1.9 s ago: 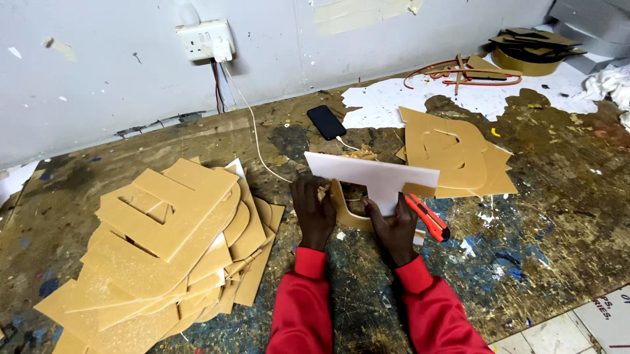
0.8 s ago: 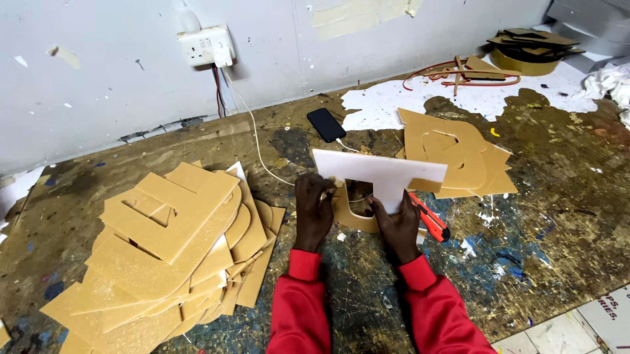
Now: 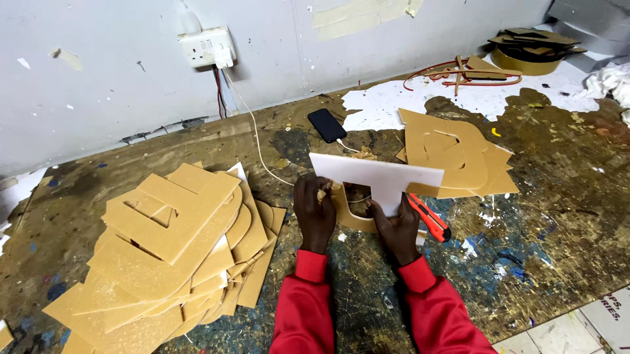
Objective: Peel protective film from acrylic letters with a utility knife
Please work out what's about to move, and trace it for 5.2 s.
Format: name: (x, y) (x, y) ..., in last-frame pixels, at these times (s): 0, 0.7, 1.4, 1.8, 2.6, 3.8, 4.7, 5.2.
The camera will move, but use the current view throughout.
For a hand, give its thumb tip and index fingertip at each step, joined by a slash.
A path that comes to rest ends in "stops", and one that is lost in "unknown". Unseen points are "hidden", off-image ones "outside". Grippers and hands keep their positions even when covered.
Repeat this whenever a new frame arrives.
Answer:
white acrylic letter: (377, 189) (385, 184) (384, 186) (387, 186) (409, 177) (365, 198) (381, 187) (357, 188)
brown protective film: (338, 200) (340, 201) (347, 207) (349, 211) (351, 222) (336, 234) (347, 207) (317, 197)
left hand: (323, 184)/(328, 186) (326, 187)/(331, 187) (338, 194)/(344, 187) (341, 211)/(347, 203) (355, 231)/(354, 232) (324, 205)/(332, 209) (342, 198)/(343, 198) (320, 188)/(318, 205)
right hand: (370, 202)/(382, 195) (374, 197)/(387, 195) (374, 197)/(389, 192) (377, 196)/(394, 190) (396, 186)/(414, 185) (361, 208)/(373, 209) (370, 193)/(369, 199) (387, 206)/(385, 198)

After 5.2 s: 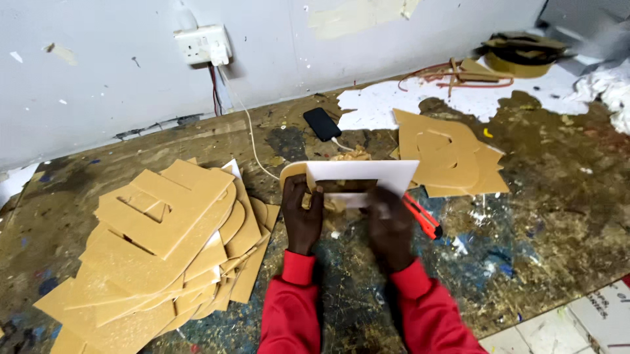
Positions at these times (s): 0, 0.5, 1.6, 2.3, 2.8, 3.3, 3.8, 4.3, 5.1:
white acrylic letter: (349, 184) (344, 188) (322, 183) (325, 229) (330, 226) (325, 230) (321, 228) (324, 227) (358, 200)
brown protective film: (310, 192) (299, 194) (307, 174) (327, 185) (332, 194) (308, 200) (298, 201) (288, 208) (300, 217)
left hand: (314, 183)/(311, 200) (293, 189)/(287, 186) (295, 170)/(293, 163) (333, 182)/(329, 179) (322, 181)/(322, 177) (302, 188)/(302, 182) (289, 186)/(289, 185) (276, 202)/(284, 193) (295, 187)/(292, 194)
right hand: (379, 201)/(377, 193) (337, 181)/(350, 157) (350, 171)/(367, 166) (339, 213)/(333, 197) (337, 206)/(333, 202) (337, 202)/(334, 202) (339, 202)/(336, 203) (341, 198)/(339, 201) (394, 177)/(390, 175)

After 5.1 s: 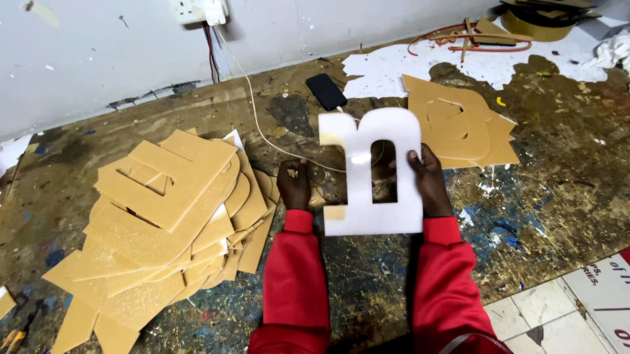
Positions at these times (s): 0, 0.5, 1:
white acrylic letter: (369, 173) (381, 158) (401, 151)
left hand: (301, 160)/(299, 167) (328, 200)/(322, 180) (305, 175)/(297, 175)
right hand: (408, 150)/(403, 147) (426, 146)/(420, 145) (448, 147)/(441, 146)

